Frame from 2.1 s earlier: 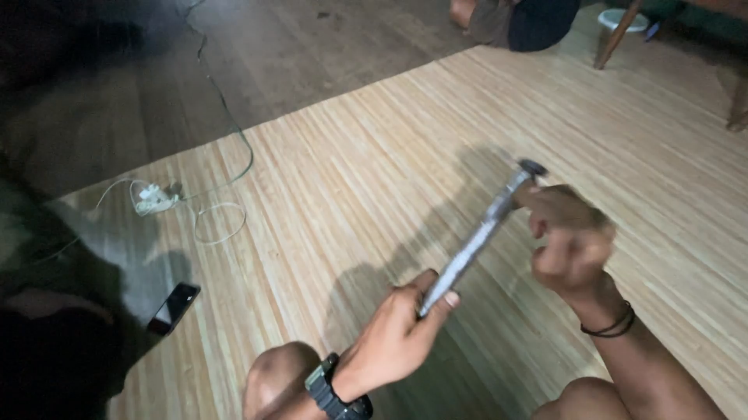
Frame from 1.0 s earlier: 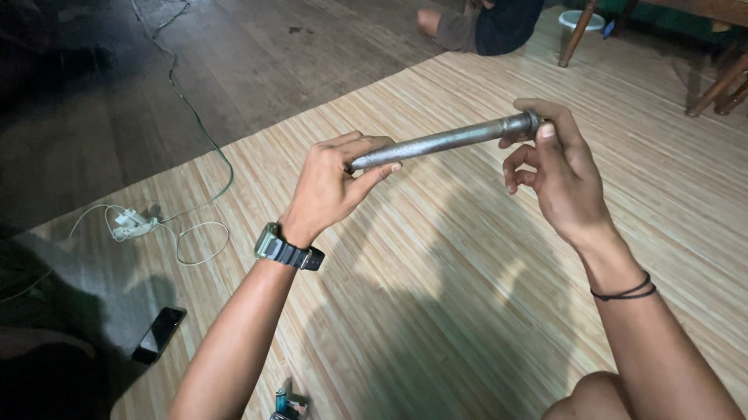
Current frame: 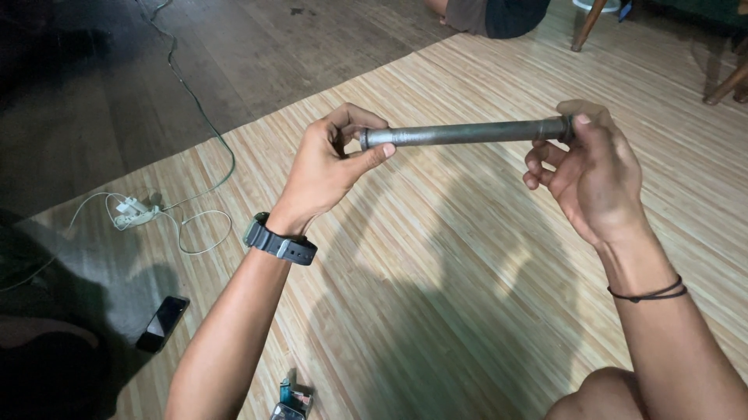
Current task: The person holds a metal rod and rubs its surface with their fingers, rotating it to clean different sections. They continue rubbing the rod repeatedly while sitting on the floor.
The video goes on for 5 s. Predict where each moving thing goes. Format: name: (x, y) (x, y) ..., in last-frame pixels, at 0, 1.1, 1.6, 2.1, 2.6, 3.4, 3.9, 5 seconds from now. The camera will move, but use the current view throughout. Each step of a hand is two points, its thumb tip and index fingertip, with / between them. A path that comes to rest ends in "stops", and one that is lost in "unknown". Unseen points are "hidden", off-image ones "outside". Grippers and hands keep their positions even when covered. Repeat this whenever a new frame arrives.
grey metal rod with flanged ends: (466, 133) (465, 158) (471, 162) (465, 158) (471, 154) (477, 155) (486, 165) (508, 241)
left hand: (395, 146)/(386, 131) (400, 176)/(395, 163) (401, 167)/(394, 173) (394, 157)/(388, 152) (395, 159)/(390, 147) (402, 165)/(391, 144) (411, 192)/(403, 181) (425, 251)/(503, 228)
right hand: (579, 115)/(563, 117) (555, 151)/(567, 133) (563, 150)/(573, 133) (548, 151)/(563, 141) (556, 154)/(586, 132) (560, 169)/(589, 131) (568, 168)/(589, 126) (563, 198)/(580, 152)

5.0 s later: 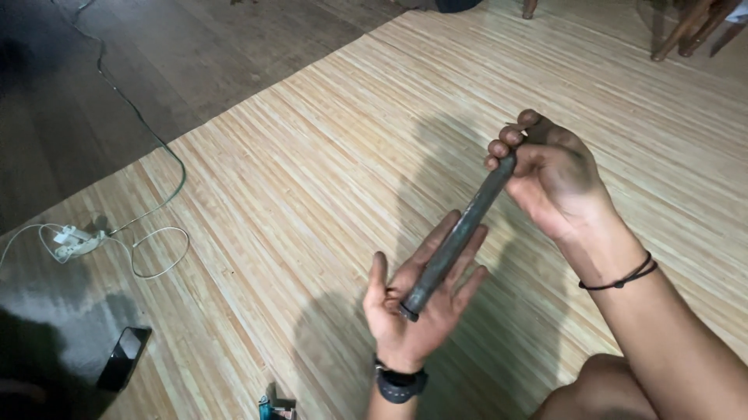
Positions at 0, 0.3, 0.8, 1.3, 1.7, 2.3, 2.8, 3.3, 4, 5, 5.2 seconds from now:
grey metal rod with flanged ends: (463, 230) (443, 242) (428, 265) (421, 293) (409, 313) (415, 316) (421, 322) (424, 323) (421, 321) (426, 326) (424, 328)
left hand: (377, 252)/(458, 216) (377, 258)/(447, 220) (419, 271)/(435, 207) (382, 280)/(414, 236) (374, 303)/(399, 257) (377, 301)/(408, 261) (384, 304)/(414, 264) (387, 305)/(419, 268) (406, 308)/(408, 267) (401, 310)/(415, 268) (391, 309)/(414, 269)
right hand: (515, 177)/(527, 127) (488, 184)/(500, 141) (496, 147)/(476, 136) (458, 220)/(456, 219) (421, 261)/(405, 257) (443, 366)/(418, 364) (462, 273)/(426, 276) (451, 313)/(432, 309) (447, 341)/(420, 335) (455, 324)/(440, 332) (462, 292)/(427, 297)

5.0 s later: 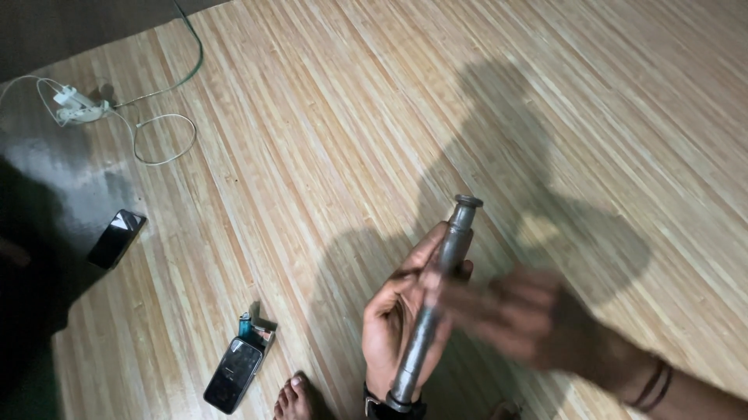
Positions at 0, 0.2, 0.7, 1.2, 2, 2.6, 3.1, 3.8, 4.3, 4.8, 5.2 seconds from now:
left hand: (411, 275)/(440, 229) (399, 270)/(438, 230) (395, 267)/(436, 227) (394, 268)/(431, 229) (398, 269)/(442, 231) (392, 273)/(436, 233) (394, 271)/(442, 231) (387, 267)/(451, 231) (388, 275)/(447, 236) (382, 271)/(444, 234) (378, 272)/(437, 236)
right hand: (472, 310)/(450, 312) (490, 272)/(447, 270) (457, 322)/(434, 314) (477, 287)/(442, 279) (500, 270)/(456, 262) (500, 311)/(471, 294) (481, 295)/(447, 277) (509, 257)/(457, 246) (484, 309)/(450, 290) (452, 401)/(413, 384) (460, 370)/(416, 365)

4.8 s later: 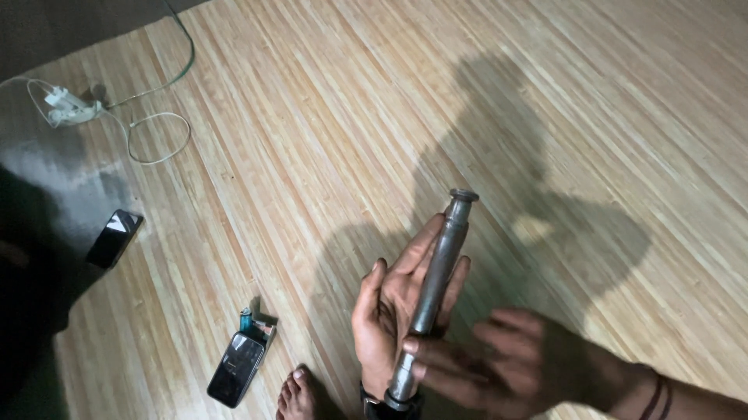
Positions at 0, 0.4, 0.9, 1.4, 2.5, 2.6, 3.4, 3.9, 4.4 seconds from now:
right hand: (454, 384)/(415, 369) (461, 353)/(418, 350) (521, 259)/(456, 245) (453, 349)/(426, 336) (479, 326)/(440, 304) (461, 347)/(423, 329) (485, 310)/(441, 300) (504, 255)/(453, 250) (463, 354)/(426, 324)

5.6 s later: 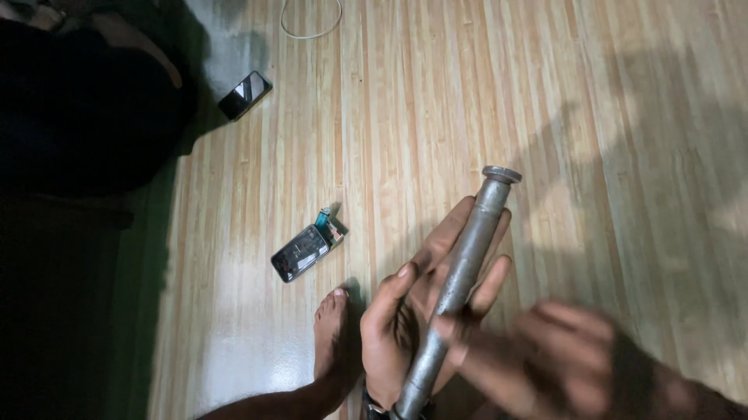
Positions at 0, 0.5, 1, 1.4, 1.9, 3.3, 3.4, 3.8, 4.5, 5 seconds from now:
grey metal rod with flanged ends: (453, 296) (515, 300) (546, 301) (568, 312) (560, 304) outside outside (706, 260) (571, 271) (596, 294)
left hand: (412, 266)/(473, 206) (475, 264)/(553, 220) (517, 254)/(591, 223) (542, 259)/(623, 230) (538, 250)/(615, 223) outside outside outside (588, 212)/(618, 174) (588, 219)/(661, 194)
right hand: (465, 394)/(452, 334) (609, 310)/(553, 276) outside/(525, 354) (608, 382)/(565, 346) (591, 360)/(559, 317) outside outside (681, 373)/(658, 311) (511, 366)/(508, 330) (595, 377)/(549, 326)

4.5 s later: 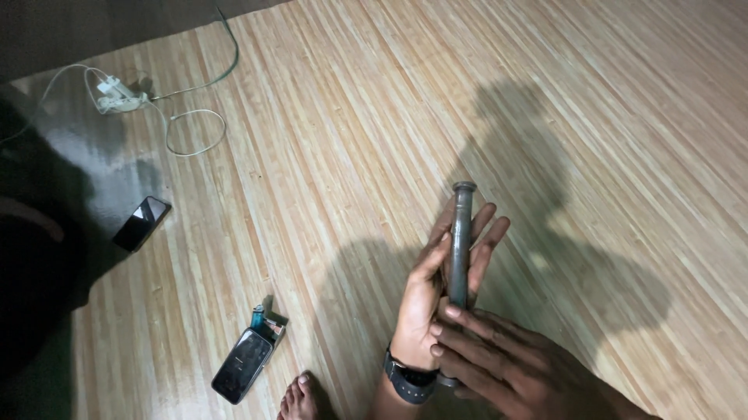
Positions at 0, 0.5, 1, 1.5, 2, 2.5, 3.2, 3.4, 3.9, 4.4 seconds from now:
grey metal rod with flanged ends: (458, 283) (474, 295) (465, 298) (466, 304) (467, 304) (464, 305) (466, 306) (463, 302) (467, 306) (471, 314)
left hand: (450, 235)/(461, 199) (444, 242)/(485, 207) (440, 246)/(495, 211) (441, 251)/(500, 215) (431, 244)/(496, 211) (427, 247)/(486, 215) (427, 248)/(492, 216) (423, 246)/(485, 217) (426, 247)/(492, 220) (434, 254)/(494, 227)
right hand: (450, 384)/(430, 352) (500, 362)/(457, 335) (487, 385)/(448, 364) (488, 379)/(449, 331) (494, 356)/(460, 331) (497, 395)/(446, 355) (491, 340)/(463, 319) (480, 388)/(435, 365) (498, 319)/(463, 302) (526, 282)/(479, 270)

